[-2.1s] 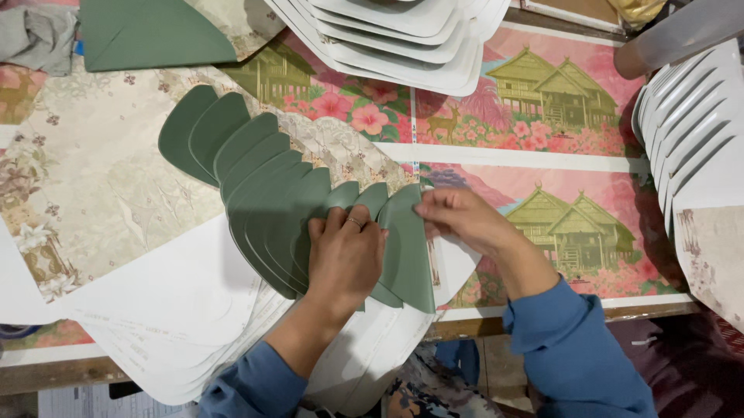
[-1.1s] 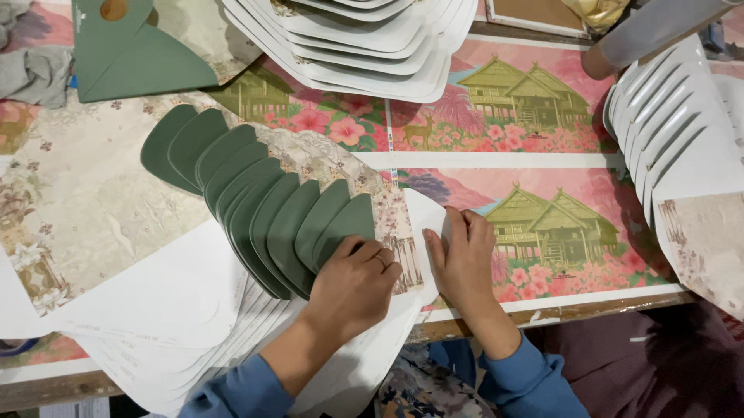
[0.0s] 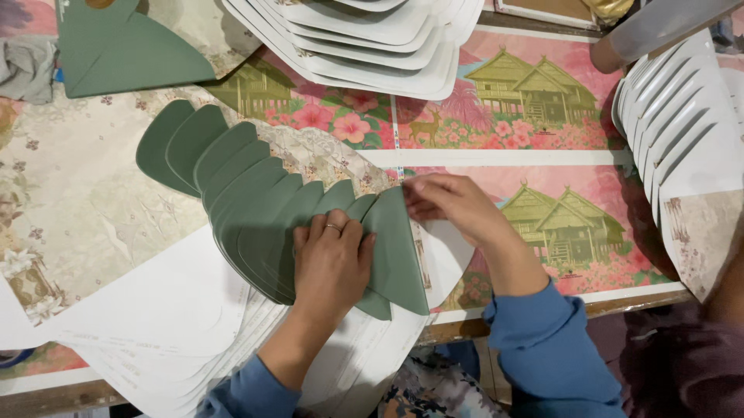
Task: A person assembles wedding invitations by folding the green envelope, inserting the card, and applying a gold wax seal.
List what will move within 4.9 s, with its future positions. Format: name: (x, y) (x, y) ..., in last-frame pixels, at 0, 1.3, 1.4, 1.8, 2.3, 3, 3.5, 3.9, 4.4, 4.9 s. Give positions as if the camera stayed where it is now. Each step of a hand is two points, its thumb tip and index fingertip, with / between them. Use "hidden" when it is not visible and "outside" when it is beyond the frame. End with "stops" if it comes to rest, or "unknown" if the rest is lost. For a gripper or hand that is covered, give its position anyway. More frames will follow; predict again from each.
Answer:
left hand: (376, 240)/(355, 251) (407, 297)/(409, 287) (394, 286)/(395, 279) (411, 289)/(424, 269) (389, 254)/(376, 250) (377, 241)/(355, 253) (380, 244)/(355, 255) (399, 270)/(406, 257) (416, 298)/(431, 274) (409, 291)/(418, 274)
right hand: (419, 196)/(409, 193) (427, 244)/(450, 212) (428, 243)/(451, 213) (482, 215)/(473, 207) (410, 231)/(409, 195) (407, 244)/(400, 246) (419, 305)/(413, 306) (441, 260)/(447, 246) (441, 235)/(457, 218) (458, 214)/(438, 184)

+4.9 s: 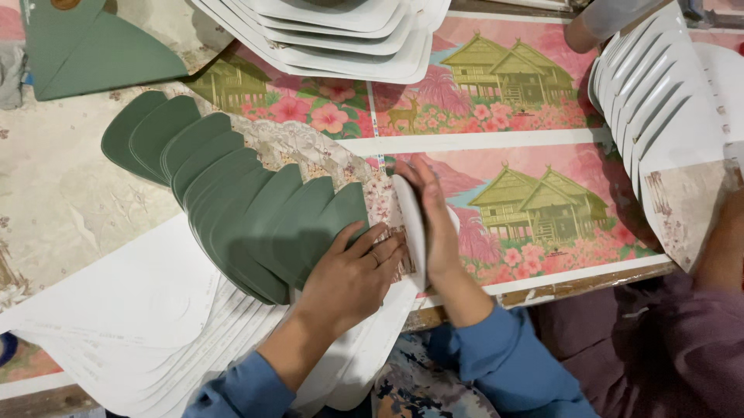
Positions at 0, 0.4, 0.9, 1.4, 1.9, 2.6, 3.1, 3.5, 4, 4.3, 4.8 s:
stack of green floral-lined envelopes: (227, 226) (221, 222) (229, 221) (226, 222) (229, 217) (232, 221) (218, 214) (222, 221) (226, 223) (220, 224) (195, 232)
left hand: (397, 272)/(405, 255) (375, 228)/(344, 237) (367, 225)/(346, 239) (367, 227)/(345, 239) (403, 264)/(407, 250) (401, 283)/(405, 258) (385, 278)/(401, 254) (364, 235)/(345, 244) (367, 236)/(350, 248) (369, 236)/(350, 245) (284, 166)/(259, 161)
right hand: (438, 190)/(419, 164) (402, 200)/(382, 178) (397, 215)/(395, 219) (407, 275)/(403, 276) (448, 219)/(453, 205) (465, 203)/(458, 197) (395, 208)/(394, 172) (408, 174)/(403, 180) (398, 239)/(392, 242) (406, 277)/(411, 280) (442, 273)/(424, 278)

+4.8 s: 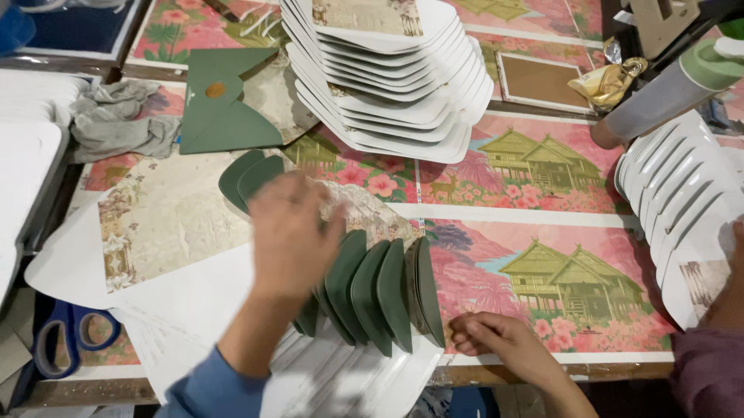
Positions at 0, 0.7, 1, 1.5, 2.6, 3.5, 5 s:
stack of green floral-lined envelopes: (273, 261) (298, 264) (356, 277) (417, 270) (428, 248) (471, 249) (361, 299)
left hand: (346, 218)/(328, 213) (361, 297)/(377, 281) (415, 289)/(416, 261) (309, 289)/(287, 247) (330, 272)/(313, 242) (326, 260)/(326, 243) unknown
right hand: (469, 331)/(452, 336) (418, 359)/(421, 289) (445, 266)/(459, 250) (540, 297)/(564, 267) (677, 215)/(698, 208) (588, 254)/(600, 205) (462, 265)/(474, 262)

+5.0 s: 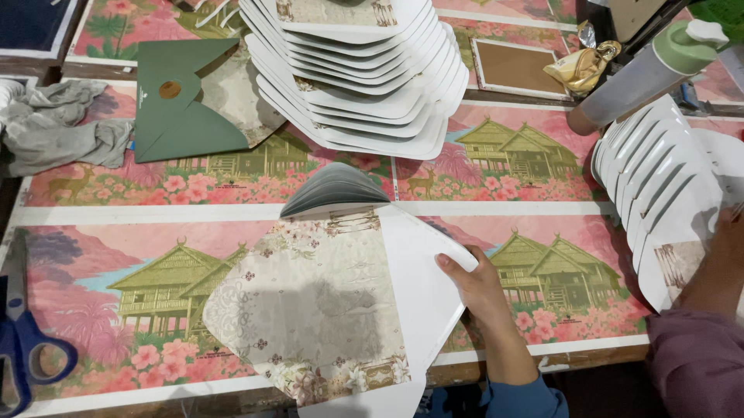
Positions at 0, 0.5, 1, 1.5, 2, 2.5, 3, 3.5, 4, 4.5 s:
stack of green floral-lined envelopes: (337, 302) (337, 301) (340, 299) (336, 298) (328, 290) stops
right hand: (440, 262)/(453, 257) (443, 261)/(451, 257) (438, 265)/(450, 262) (452, 271)/(457, 252) (458, 267)/(454, 255) (421, 245)/(410, 219) (381, 262)/(371, 229) (386, 241)/(380, 243) (392, 292)/(388, 295) (403, 361)/(410, 366)

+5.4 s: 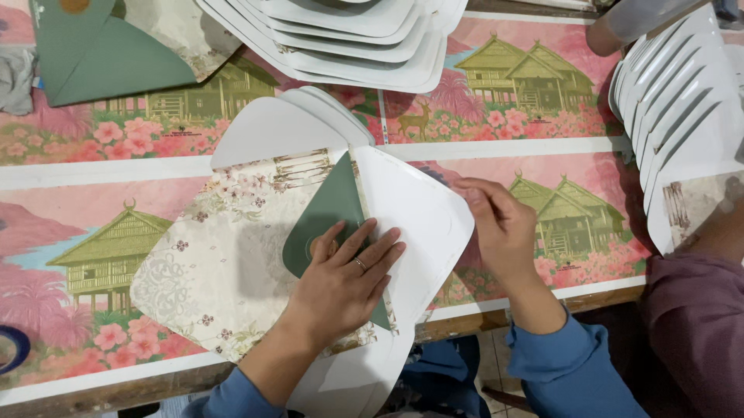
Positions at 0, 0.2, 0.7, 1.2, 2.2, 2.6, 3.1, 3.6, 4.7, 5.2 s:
stack of green floral-lined envelopes: (308, 255) (303, 256) (307, 256) (306, 250) (305, 253) (296, 252) (294, 243) (294, 253) (302, 249) (296, 256)
left hand: (390, 279)/(401, 253) (384, 276)/(391, 259) (338, 235)/(311, 255) (323, 230)/(305, 265) (350, 248)/(340, 222) (371, 276)/(377, 280) (380, 276)/(385, 265) (333, 232)/(308, 259) (327, 227)/(305, 257) (380, 294)/(393, 292)
right hand: (464, 197)/(452, 185) (433, 196)/(415, 167) (375, 213)/(361, 178) (370, 202)/(369, 213) (437, 230)/(442, 208) (445, 216)/(442, 196) (400, 205)/(397, 164) (395, 160)/(378, 158) (394, 312)/(393, 319) (439, 215)/(444, 193)

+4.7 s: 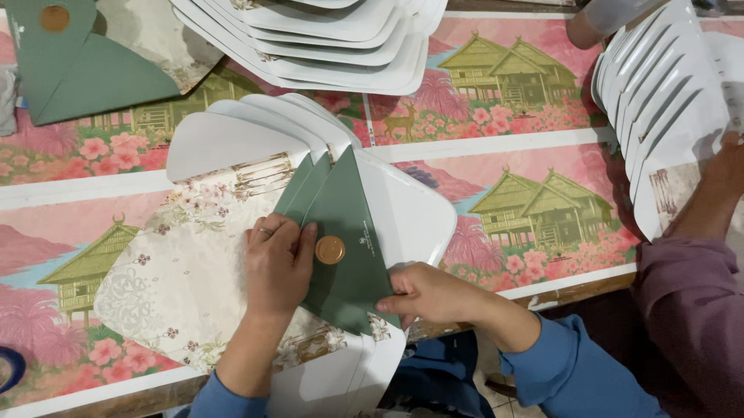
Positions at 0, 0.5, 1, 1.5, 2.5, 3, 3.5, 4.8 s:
stack of green floral-lined envelopes: (291, 255) (284, 263) (279, 254) (278, 252) (274, 255) (279, 252) (275, 264) (262, 263)
left hand: (314, 233)/(294, 263) (369, 296)/(383, 294) (374, 283)/(386, 257) (316, 237)/(302, 251) (310, 233)/(296, 263) (308, 235)/(292, 261) (366, 292)/(379, 294) (301, 245)/(279, 279)
right hand: (386, 313)/(385, 320) (425, 215)/(429, 193) (447, 186)/(429, 163) (337, 229)/(327, 187) (363, 270)/(366, 275) (383, 330)/(389, 337) (421, 216)/(426, 197) (351, 165)/(341, 168)

